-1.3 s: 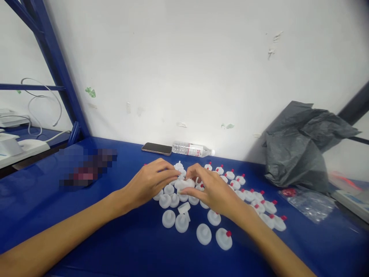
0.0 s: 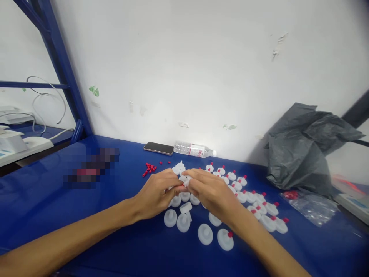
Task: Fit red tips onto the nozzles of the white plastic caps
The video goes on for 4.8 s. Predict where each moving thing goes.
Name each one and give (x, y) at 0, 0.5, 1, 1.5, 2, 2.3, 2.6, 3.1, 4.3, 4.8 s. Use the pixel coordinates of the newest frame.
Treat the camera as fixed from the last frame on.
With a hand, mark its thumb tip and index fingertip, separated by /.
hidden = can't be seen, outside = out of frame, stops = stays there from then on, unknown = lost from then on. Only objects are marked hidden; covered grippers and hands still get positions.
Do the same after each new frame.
white plastic nozzle cap: (186, 181) (200, 179) (201, 214) stops
white plastic nozzle cap: (205, 234) (205, 234) (205, 234) (206, 234) (196, 187) (196, 181) (192, 183) (189, 182) (186, 182) (207, 167)
small red tip: (189, 177) (200, 174) (203, 206) stops
small red tip: hidden hidden hidden hidden (154, 168) (162, 172) (169, 175) (182, 180) (180, 178) (202, 166)
left hand: (184, 187)/(183, 195) (162, 163)/(166, 160) (163, 165)/(165, 165) (165, 163)/(165, 163) (171, 165)/(173, 163) (176, 175)/(183, 171) (180, 186)/(187, 182) (181, 182)/(186, 181) (179, 179)/(182, 182) (164, 165)/(166, 163)
right hand: (188, 186)/(186, 192) (198, 180)/(200, 179) (201, 214)/(203, 212) (215, 241)/(203, 234) (203, 185)/(205, 188) (194, 182)/(195, 180) (191, 186)/(191, 181) (188, 187)/(184, 177) (190, 187)/(182, 175) (202, 170)/(200, 167)

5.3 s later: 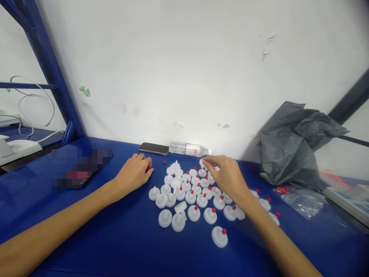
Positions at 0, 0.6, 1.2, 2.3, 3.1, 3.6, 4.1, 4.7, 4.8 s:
white plastic nozzle cap: (180, 207) (180, 207) (180, 207) (183, 174) (180, 183) (179, 184) (190, 178) (183, 209) (183, 208)
small red tip: hidden hidden hidden hidden (172, 185) (172, 188) (185, 174) (183, 202) (183, 201)
left hand: (152, 168)/(149, 168) (152, 168)/(151, 170) (162, 166)/(161, 166) (175, 177)/(177, 177) (175, 189)/(169, 186) (175, 190)/(169, 189) (164, 159)/(160, 161) (156, 165)/(160, 165) (153, 163)/(157, 164)
right hand: (206, 162)/(203, 163) (200, 161)/(196, 162) (196, 174)/(193, 176) (185, 175)/(188, 170) (181, 185)/(174, 176) (179, 189)/(173, 179) (187, 180)/(183, 175) (180, 208)/(181, 205) (181, 208)/(181, 205)

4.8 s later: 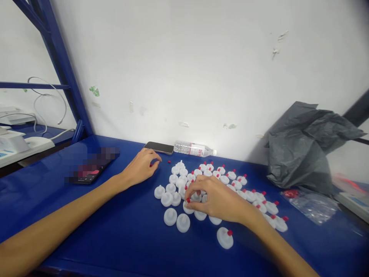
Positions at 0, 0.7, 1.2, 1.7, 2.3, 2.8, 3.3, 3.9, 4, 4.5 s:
white plastic nozzle cap: (183, 222) (183, 223) (190, 183) (192, 181) (190, 183) (187, 179) (185, 182) (213, 164) (214, 165) (209, 170)
small red tip: hidden hidden hidden hidden (183, 183) (180, 178) (193, 170) (207, 162) stops
left hand: (158, 162)/(162, 163) (154, 168)/(154, 167) (163, 165)/(164, 163) (178, 179)/(184, 177) (181, 186)/(186, 183) (180, 181)/(181, 178) (179, 178)/(175, 186) (177, 181)/(180, 177) (178, 183)/(181, 179) (179, 182)/(180, 183)
right hand: (186, 207)/(186, 204) (186, 229)/(180, 221) (193, 180)/(193, 181) (189, 181)/(189, 178) (187, 183)/(185, 183) (187, 186)/(183, 171) (187, 188)/(181, 177) (209, 165)/(205, 162) (210, 165)/(208, 164) (207, 171)/(204, 170)

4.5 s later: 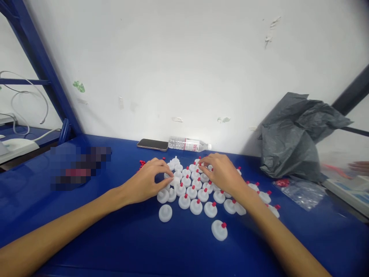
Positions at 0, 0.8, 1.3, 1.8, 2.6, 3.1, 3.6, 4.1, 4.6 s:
white plastic nozzle cap: hidden hidden (176, 184) (185, 171) (180, 172) (178, 174) (174, 177) (175, 183) (174, 184)
small red tip: hidden hidden hidden (162, 159) (173, 171) (171, 173) (173, 175) (174, 177) (175, 179)
left hand: (173, 178)/(174, 179) (148, 157)/(150, 158) (149, 162)/(147, 164) (163, 162)/(166, 160) (170, 173)/(174, 171) (169, 172)/(174, 171) (172, 173)/(177, 171) (173, 181)/(180, 182) (174, 177)/(181, 176)
right hand: (201, 165)/(199, 165) (177, 192)/(170, 189) (178, 190)/(171, 187) (185, 176)/(178, 169) (183, 174)/(177, 162) (181, 178)/(175, 169) (194, 166)/(187, 160) (189, 173)/(182, 171) (186, 175)/(178, 173)

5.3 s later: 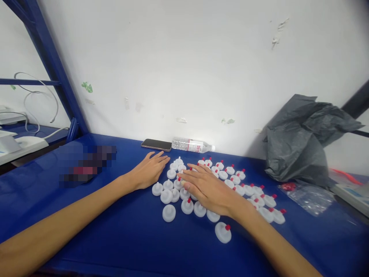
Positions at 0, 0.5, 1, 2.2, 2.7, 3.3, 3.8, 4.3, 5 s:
white plastic nozzle cap: hidden (190, 172) (188, 173) (185, 170) (203, 166) (195, 177) hidden hidden hidden
small red tip: hidden hidden hidden (178, 167) (198, 166) hidden hidden hidden hidden
left hand: (163, 166)/(171, 161) (167, 163)/(171, 162) (175, 172)/(182, 171) (177, 171)/(181, 173) (173, 169)/(178, 168) (174, 173)/(180, 171) (154, 156)/(155, 157) (151, 162)/(150, 164) (162, 155)/(163, 158)
right hand: (186, 185)/(177, 177) (189, 178)/(185, 171) (189, 179)/(184, 179) (190, 181)/(184, 184) (201, 169)/(203, 175) (194, 177)/(195, 184) (191, 175)/(191, 175) (189, 171)/(183, 167) (183, 163)/(177, 160)

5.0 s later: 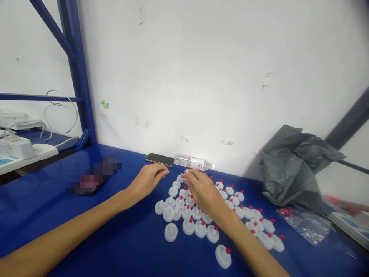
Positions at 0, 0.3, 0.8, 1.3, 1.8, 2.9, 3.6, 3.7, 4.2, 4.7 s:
white plastic nozzle cap: (186, 176) (187, 182) (183, 182) (180, 183) (201, 170) hidden hidden hidden hidden hidden
small red tip: hidden hidden (177, 181) (176, 184) (198, 165) hidden hidden hidden hidden hidden
left hand: (168, 171)/(169, 174) (176, 179)/(180, 180) (176, 182)/(179, 182) (175, 183)/(174, 191) (162, 169)/(163, 172) (160, 181)/(159, 182) (171, 175)/(175, 176) (173, 177)/(177, 178) stops
right hand: (187, 181)/(182, 177) (187, 187)/(183, 182) (185, 189)/(182, 191) (185, 191)/(177, 195) (198, 176)/(193, 168) (182, 178)/(177, 176) (184, 184)/(179, 178) (183, 187)/(178, 179) (181, 188)/(177, 181) (182, 188)/(175, 183)

